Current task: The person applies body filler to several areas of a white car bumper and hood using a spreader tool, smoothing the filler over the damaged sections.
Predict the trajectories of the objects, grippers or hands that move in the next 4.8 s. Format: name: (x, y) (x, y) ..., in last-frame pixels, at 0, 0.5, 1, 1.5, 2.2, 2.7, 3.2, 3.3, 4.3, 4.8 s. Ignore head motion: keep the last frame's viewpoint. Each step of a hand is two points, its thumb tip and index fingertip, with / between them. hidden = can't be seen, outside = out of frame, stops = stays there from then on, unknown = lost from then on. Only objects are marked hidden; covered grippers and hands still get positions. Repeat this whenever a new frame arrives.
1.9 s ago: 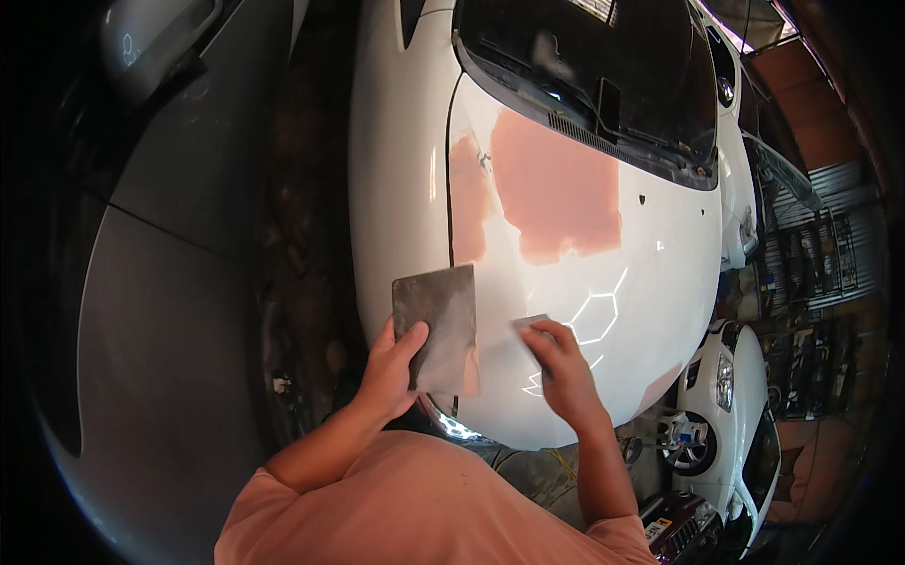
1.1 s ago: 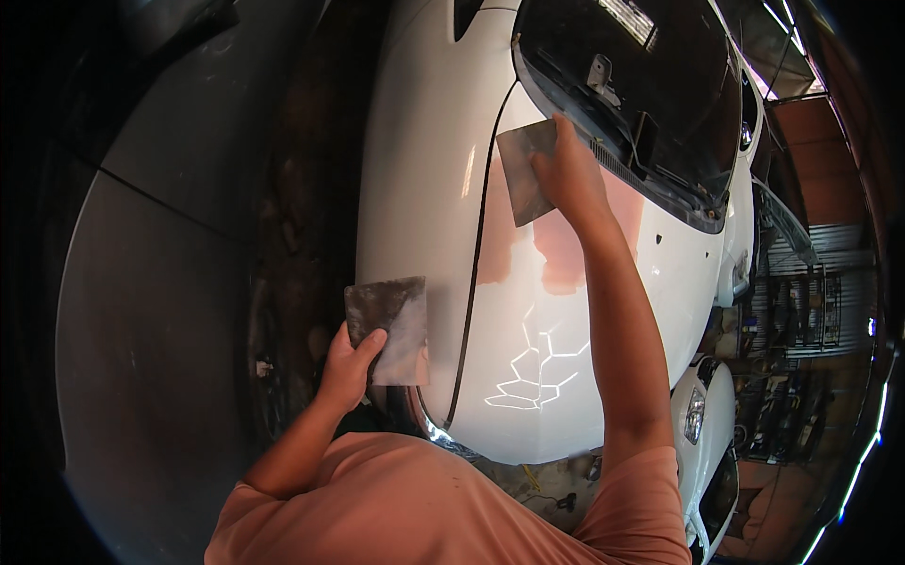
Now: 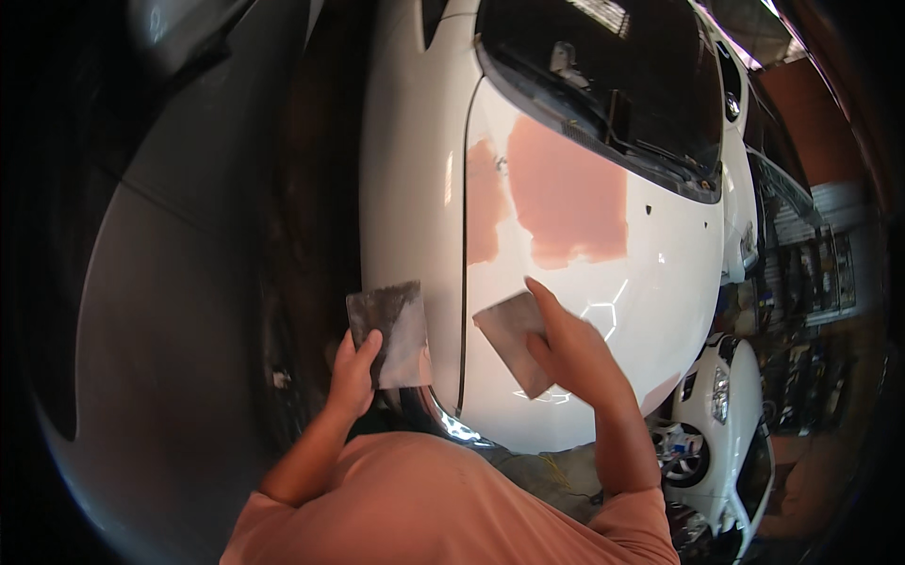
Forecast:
dark metal putty plate: (390, 333) (531, 393) (559, 447) (558, 428) (506, 342) (425, 140) (418, 122) stops
light gray metal filler spreader: (516, 340) (562, 454) (593, 463) (566, 490) (582, 430) (556, 250) (557, 175) (558, 174) (560, 170) (538, 155)
left hand: (381, 335)/(382, 318) (526, 393)/(528, 379) (553, 450)/(546, 431) (554, 435)/(550, 413) (497, 339)/(498, 321) (415, 132)/(425, 127) (409, 109)/(422, 114) stops
right hand: (537, 332)/(540, 297) (545, 468)/(563, 457) (580, 477)/(589, 462) (539, 512)/(561, 503) (587, 444)/(596, 430) (575, 265)/(578, 258) (582, 172)/(579, 176) (582, 168)/(579, 174) (582, 163)/(580, 166) (560, 149)/(557, 151)

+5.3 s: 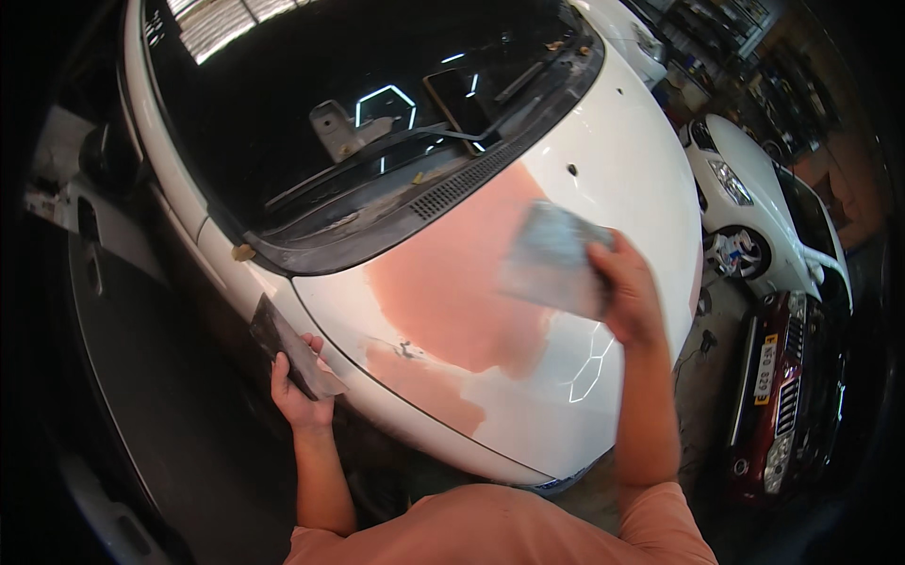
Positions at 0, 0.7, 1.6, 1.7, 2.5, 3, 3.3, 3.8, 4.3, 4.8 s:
dark metal putty plate: (294, 350) (601, 433) (722, 493) (726, 478) (741, 406) (763, 399) (767, 402) (765, 407) (780, 410) (748, 393)
light gray metal filler spreader: (557, 260) (655, 506) (685, 528) (681, 528) (739, 452) (765, 410) (753, 433) (769, 430) (773, 422) (763, 404)
left hand: (274, 356)/(291, 334) (598, 434)/(600, 425) (725, 488)/(721, 487) (730, 470)/(725, 472) (744, 401)/(737, 401) (765, 398)/(759, 394) (770, 400)/(764, 394) (768, 407)/(763, 402) (782, 412)/(777, 407) (751, 395)/(743, 389)
right hand: (597, 253)/(585, 241) (668, 505)/(669, 508) (695, 525)/(694, 525) (689, 533)/(689, 532) (738, 459)/(739, 452) (764, 418)/(766, 408) (754, 437)/(755, 431) (762, 438)/(773, 429) (768, 432)/(773, 423) (768, 408)/(762, 398)

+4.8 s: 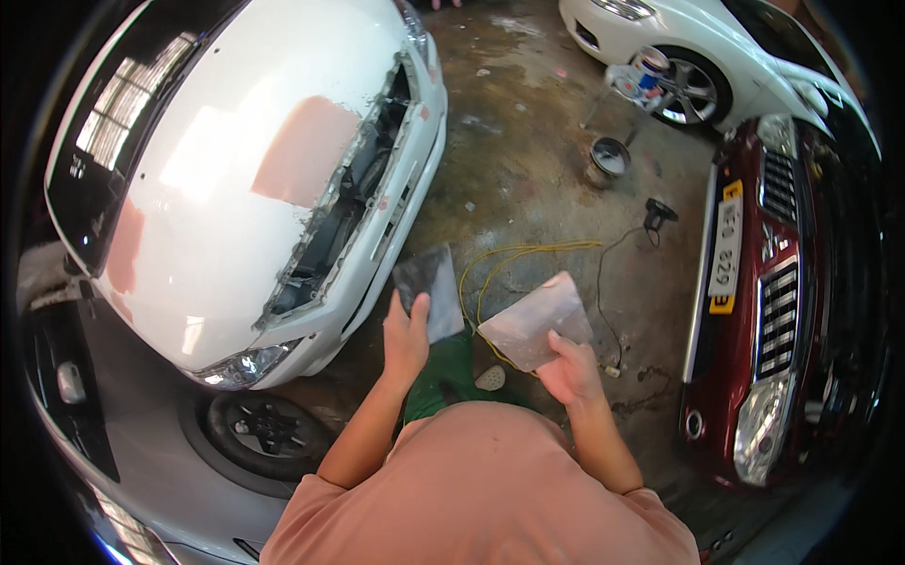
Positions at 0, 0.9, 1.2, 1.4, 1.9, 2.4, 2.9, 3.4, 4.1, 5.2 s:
dark metal putty plate: (430, 291) hidden hidden hidden (448, 244) stops
light gray metal filler spreader: (537, 323) (413, 201) (407, 201) (406, 201) (401, 198) (403, 198) (404, 199) (401, 192) (405, 195) (407, 200)
left hand: (429, 297)/(419, 282) (463, 238)/(464, 237) (457, 243)/(457, 241) (447, 253)/(449, 249) (444, 255)/(445, 248) (444, 257)/(444, 251) stops
right hand: (556, 335)/(545, 305) (419, 221)/(406, 205) (412, 221)/(400, 208) (411, 220)/(400, 208) (406, 216)/(396, 206) (408, 217)/(398, 206) (410, 217)/(399, 206) (405, 209)/(395, 196) (410, 213)/(399, 201) (411, 218)/(401, 210)

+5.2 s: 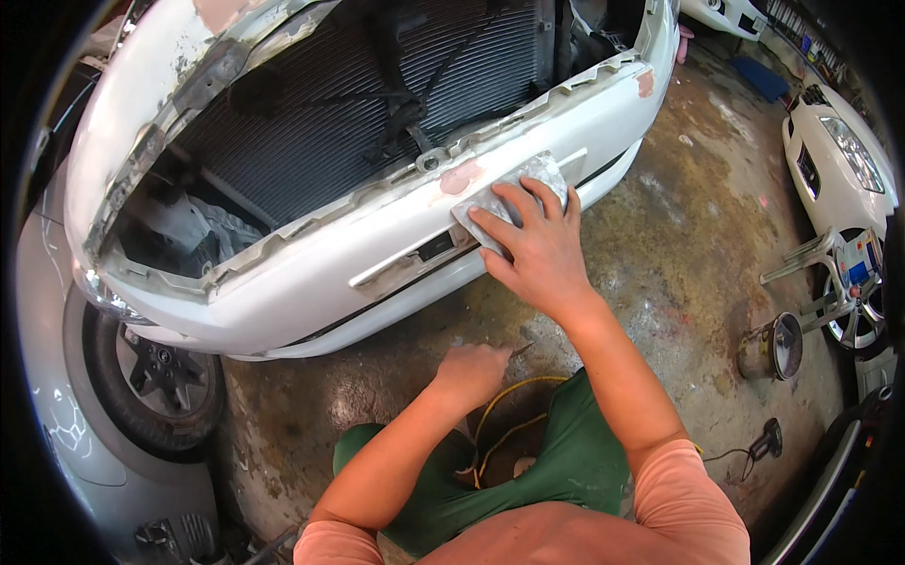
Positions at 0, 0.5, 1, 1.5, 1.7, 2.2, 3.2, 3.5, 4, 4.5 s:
dark metal putty plate: (520, 350) (522, 352) (527, 354) (524, 356) (527, 356) (529, 356) (529, 359) (533, 360) stops
light gray metal filler spreader: (511, 203) (522, 195) (506, 187) (521, 206) (511, 188) (524, 179) (597, 225) (544, 218) (505, 189) (478, 236)
left hand: (504, 367)/(498, 359) (507, 368)/(503, 360) (509, 371)/(504, 364) (507, 371)/(503, 364) (505, 374)/(506, 365) (511, 371)/(507, 364) (508, 372)/(510, 366) (508, 373)/(512, 367) (518, 373)/(526, 362) (527, 369)/(526, 356)
right hand: (493, 251)/(482, 216) (496, 239)/(492, 199) (480, 232)/(473, 198) (489, 241)/(492, 202) (485, 239)/(478, 200) (494, 218)/(491, 181) (624, 234)/(605, 195) (560, 259)/(560, 213) (511, 217)/(505, 169) (473, 263)/(452, 214)

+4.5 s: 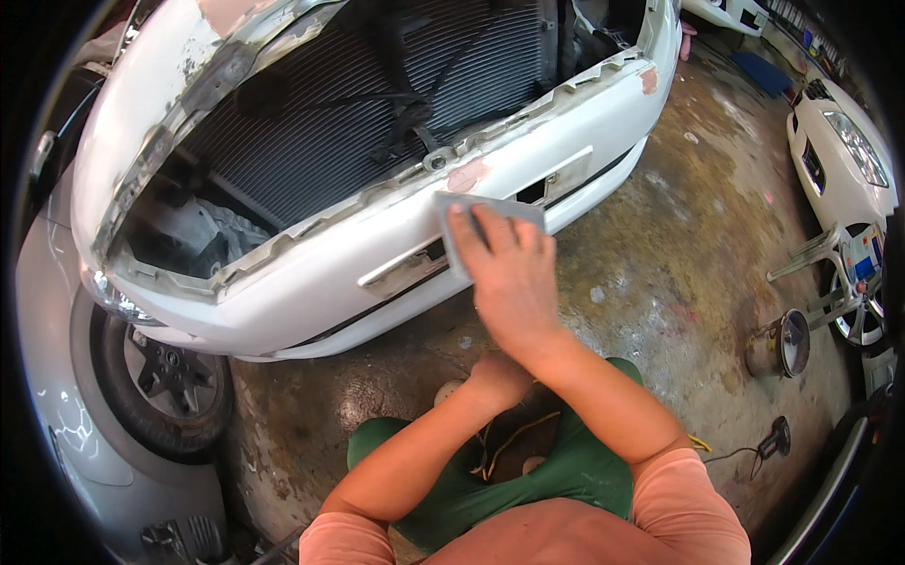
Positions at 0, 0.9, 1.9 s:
light gray metal filler spreader: (486, 233) (506, 213) (510, 221)
right hand: (482, 260)/(460, 212) (500, 242)/(478, 198) (518, 254)/(487, 223)

